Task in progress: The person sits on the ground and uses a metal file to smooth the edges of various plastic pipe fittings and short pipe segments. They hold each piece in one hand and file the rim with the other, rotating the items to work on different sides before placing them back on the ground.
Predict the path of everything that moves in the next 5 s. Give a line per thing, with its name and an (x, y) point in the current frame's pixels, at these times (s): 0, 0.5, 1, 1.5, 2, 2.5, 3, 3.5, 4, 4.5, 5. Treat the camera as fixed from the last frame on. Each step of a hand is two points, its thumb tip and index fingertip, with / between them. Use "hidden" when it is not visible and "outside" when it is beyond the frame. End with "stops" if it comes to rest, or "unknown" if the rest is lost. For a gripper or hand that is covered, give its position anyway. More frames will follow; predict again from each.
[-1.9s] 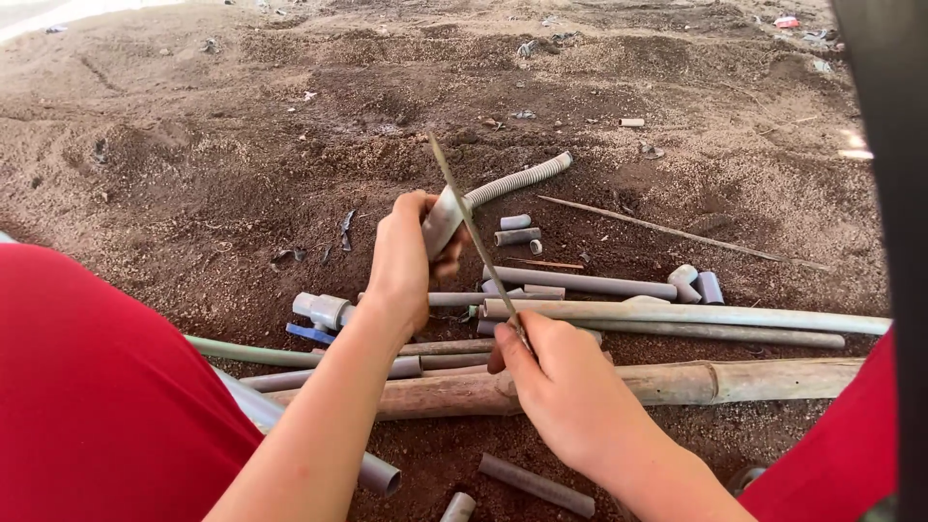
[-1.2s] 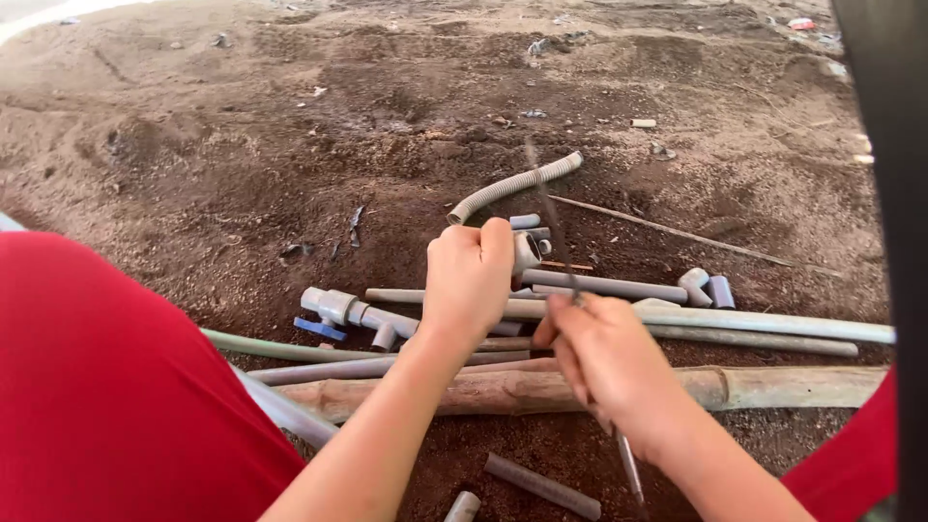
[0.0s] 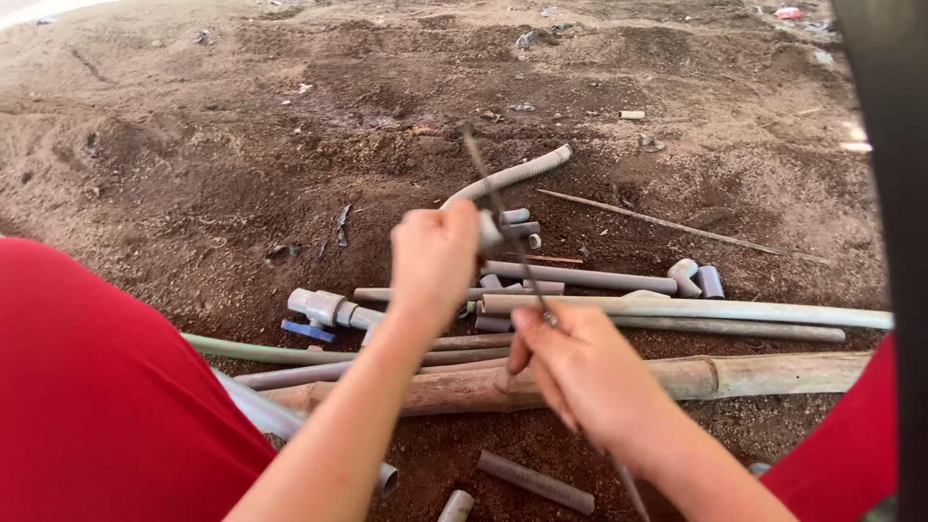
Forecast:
short light gray plastic pipe segment: (487, 232) (510, 258) (439, 253) (401, 226) (456, 255) (459, 254) (421, 241) (446, 227) (512, 265) (504, 269) (495, 273)
long flat metal file blade with taped handle: (519, 254) (527, 267) (489, 260) (465, 275) (490, 280) (494, 281) (515, 271) (535, 291) (558, 276) (543, 283) (547, 286)
left hand: (461, 210)/(480, 251) (481, 233)/(491, 276) (420, 226)/(450, 269) (371, 211)/(414, 240) (422, 234)/(439, 272) (424, 235)/(452, 276) (402, 218)/(433, 231) (422, 183)/(455, 218) (491, 225)/(527, 243) (488, 232)/(519, 250) (481, 252)/(502, 273)
right hand: (523, 309)/(509, 368) (528, 312)/(517, 373) (513, 343)/(509, 357) (502, 352)/(504, 346) (511, 342)/(518, 343) (513, 341)/(513, 343) (526, 325)/(523, 333) (563, 277)/(501, 283) (569, 272)/(529, 238) (551, 280)/(520, 253) (556, 275)/(511, 246)

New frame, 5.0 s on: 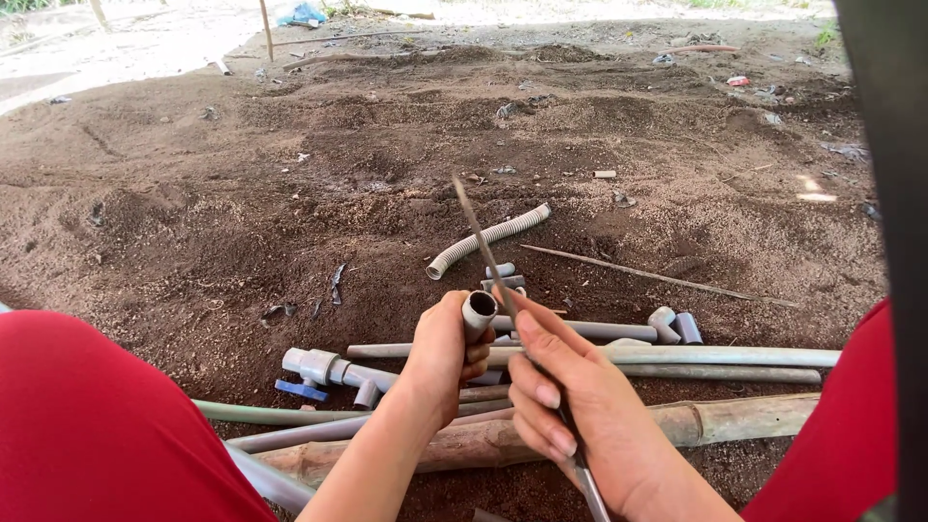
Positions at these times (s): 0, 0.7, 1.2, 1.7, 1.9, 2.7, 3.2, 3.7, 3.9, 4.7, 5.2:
short light gray plastic pipe segment: (477, 316) (418, 282) (341, 259) (324, 267) (329, 265) (361, 290) (358, 280) (356, 287) (356, 289) (356, 308) (350, 288)
long flat metal file blade with taped handle: (522, 331) (526, 338) (449, 359) (435, 380) (445, 378) (464, 382) (450, 395) (477, 353) (450, 377) (498, 367) (461, 402)
left hand: (463, 297)/(484, 316) (397, 273)/(417, 274) (314, 242)/(345, 253) (297, 250)/(330, 242) (302, 243)/(336, 244) (345, 262)/(369, 280) (347, 253)/(373, 265) (333, 266)/(360, 288) (328, 259)/(352, 276) (338, 268)/(350, 279) (336, 257)/(347, 264)
right hand: (530, 320)/(488, 293) (536, 322)/(489, 298) (475, 386)/(434, 356) (473, 401)/(421, 383) (481, 400)/(430, 381) (477, 416)/(454, 365) (475, 394)/(420, 399) (507, 394)/(467, 340) (473, 406)/(433, 381) (512, 381)/(489, 329) (468, 418)/(439, 430)

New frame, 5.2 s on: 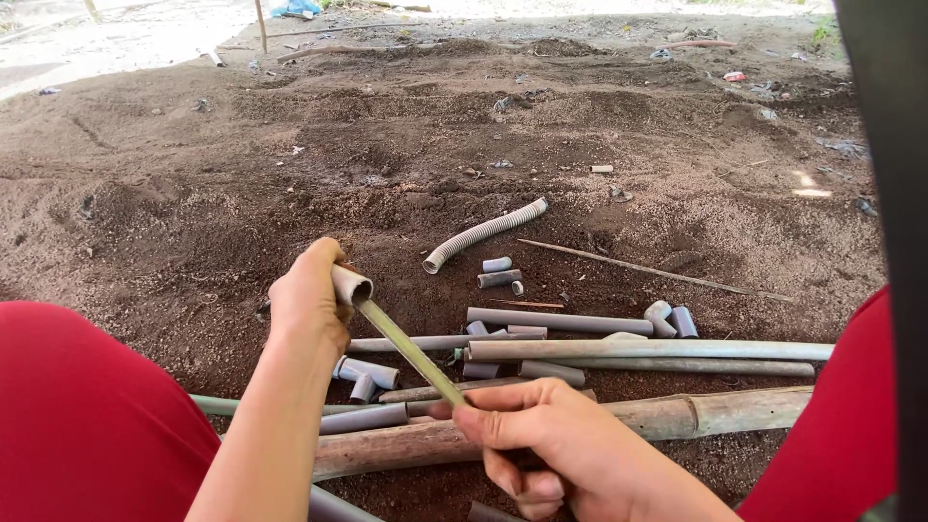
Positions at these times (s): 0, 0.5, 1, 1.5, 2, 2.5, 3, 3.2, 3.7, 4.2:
short light gray plastic pipe segment: (347, 284) (383, 279) (390, 260) (399, 264) (386, 230) (357, 250) (490, 289) (489, 288) (485, 288) (475, 270)
long flat metal file blade with taped handle: (458, 399) (493, 371) (465, 380) (519, 354) (489, 367) (514, 332) (539, 320) (540, 316) (536, 320) (550, 311)
left hand: (333, 253)/(344, 260) (377, 246)/(380, 267) (364, 237)/(385, 243) (378, 234)/(392, 248) (361, 222)/(380, 202) (318, 226)/(341, 246) (468, 263)/(487, 289) (466, 261)/(482, 285) (469, 260)/(486, 291) (449, 242)/(467, 269)
right hand: (464, 415)/(435, 427) (491, 398)/(476, 377) (471, 398)/(453, 412) (514, 379)/(513, 339) (513, 348)/(456, 351) (523, 326)/(479, 315) (540, 314)/(512, 280) (547, 306)/(511, 281) (544, 311)/(508, 277) (569, 291)/(525, 261)

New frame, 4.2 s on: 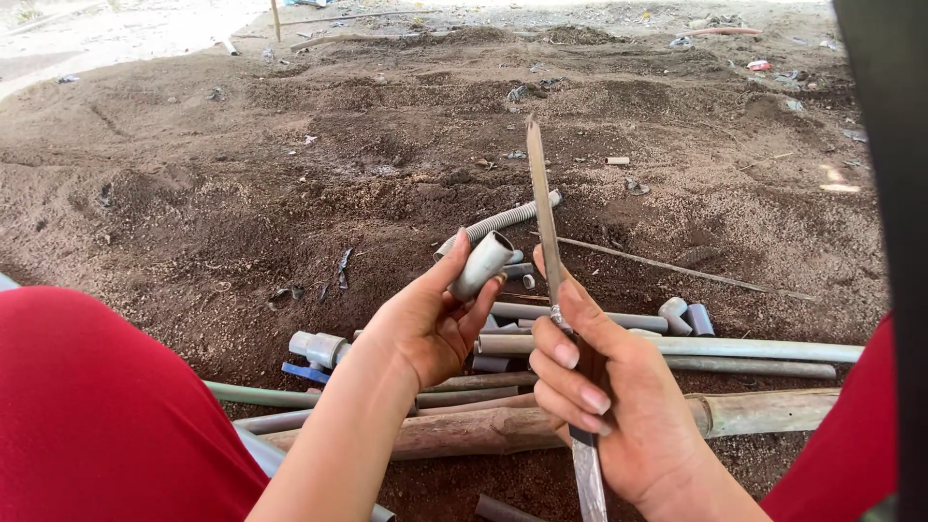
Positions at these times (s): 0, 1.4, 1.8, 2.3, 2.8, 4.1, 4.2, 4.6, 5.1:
short light gray plastic pipe segment: (481, 265) (496, 273) (499, 270) (499, 259) (496, 252) (517, 262) (517, 263) (526, 270) (527, 270)
left hand: (456, 236)/(474, 264) (481, 245)/(478, 275) (483, 242)/(478, 270) (483, 234)/(473, 253) (501, 258)/(478, 239) (501, 298)/(503, 277) (504, 295)/(502, 279) (510, 295)/(504, 282) (507, 302)/(507, 283)
right hand: (578, 287)/(533, 256) (554, 301)/(523, 268) (560, 300)/(528, 271) (577, 285)/(535, 264) (578, 281)/(540, 266) (555, 300)/(530, 264) (555, 302)/(531, 264) (571, 295)/(553, 279) (584, 280)/(575, 294)

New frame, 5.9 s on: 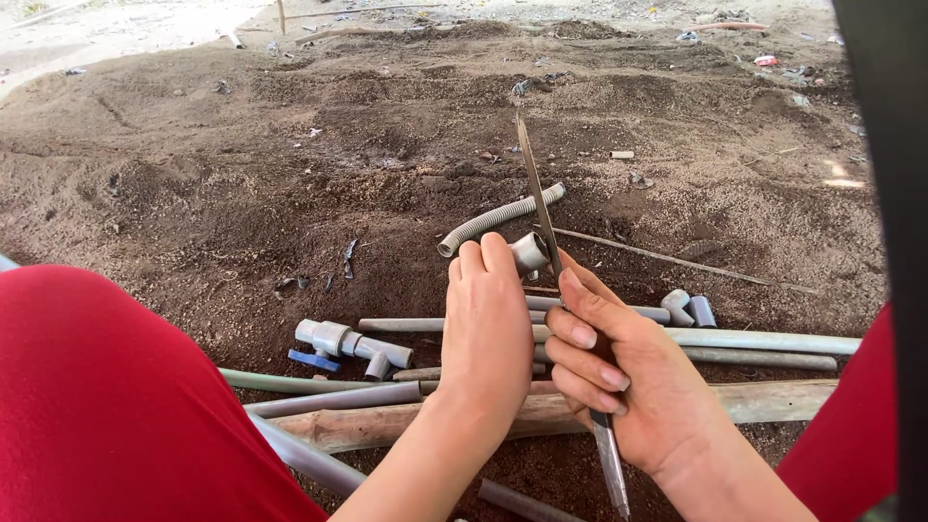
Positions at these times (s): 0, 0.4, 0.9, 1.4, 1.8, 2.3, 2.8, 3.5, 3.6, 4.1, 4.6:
short light gray plastic pipe segment: (525, 255) (526, 257) (512, 252) (523, 263) (532, 272) (503, 245) (465, 215) (476, 241) (478, 239) (500, 239) (490, 252)
long flat metal file blade with taped handle: (568, 300) (577, 299) (553, 303) (562, 306) (572, 319) (577, 288) (612, 273) (511, 287) (514, 288) (538, 282) (541, 290)
left hand: (509, 280)/(509, 270) (527, 288)/(521, 272) (491, 287)/(496, 265) (505, 298)/(505, 278) (508, 297)/(506, 276) (524, 266)/(514, 249) (439, 176)/(491, 201) (432, 203)/(471, 275) (436, 201)/(451, 269) (455, 205)/(485, 252) (459, 222)/(489, 265)
right hand: (576, 285)/(554, 266) (593, 266)/(602, 305) (568, 284)/(529, 253) (571, 291)/(552, 273) (585, 289)/(566, 287) (599, 263)/(558, 240) (643, 245)/(532, 218) (530, 308)/(493, 247) (534, 309)/(494, 249) (559, 288)/(519, 254) (558, 290)/(503, 245)

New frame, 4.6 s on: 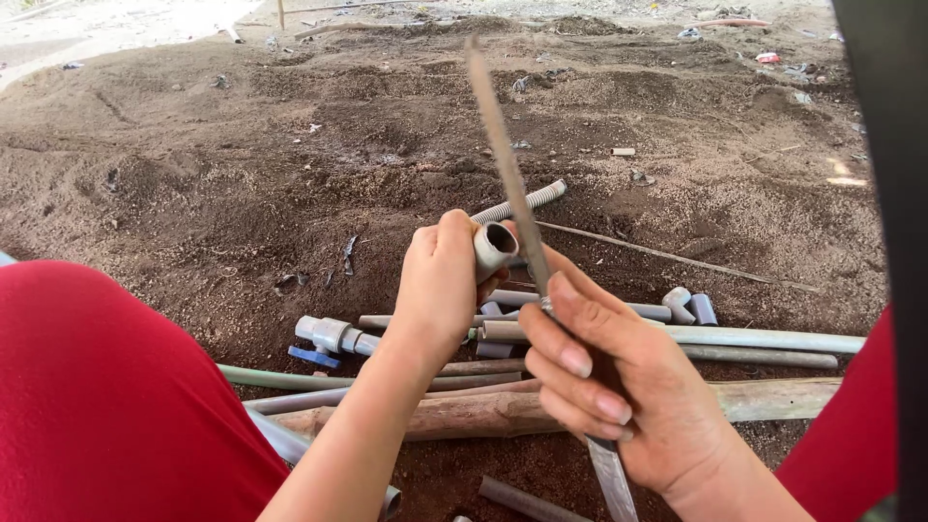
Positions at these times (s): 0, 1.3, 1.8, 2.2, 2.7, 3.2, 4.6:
short light gray plastic pipe segment: (492, 249) (482, 244) (484, 243) (497, 246) (528, 237) (517, 248) (509, 246)
long flat metal file blade with taped handle: (544, 287) (539, 292) (525, 282) (539, 289) (577, 295) (566, 343) (566, 286)
left hand: (460, 219)/(491, 262) (440, 184)/(444, 276) (438, 184)/(439, 272) (458, 208)/(453, 275) (505, 226)/(523, 236) (527, 284)/(530, 255) (529, 272)/(512, 237)
right hand: (561, 287)/(505, 242) (553, 286)/(502, 250) (547, 294)/(500, 240) (551, 293)/(515, 250) (590, 265)/(569, 260) (548, 291)/(526, 220) (584, 267)/(543, 251)

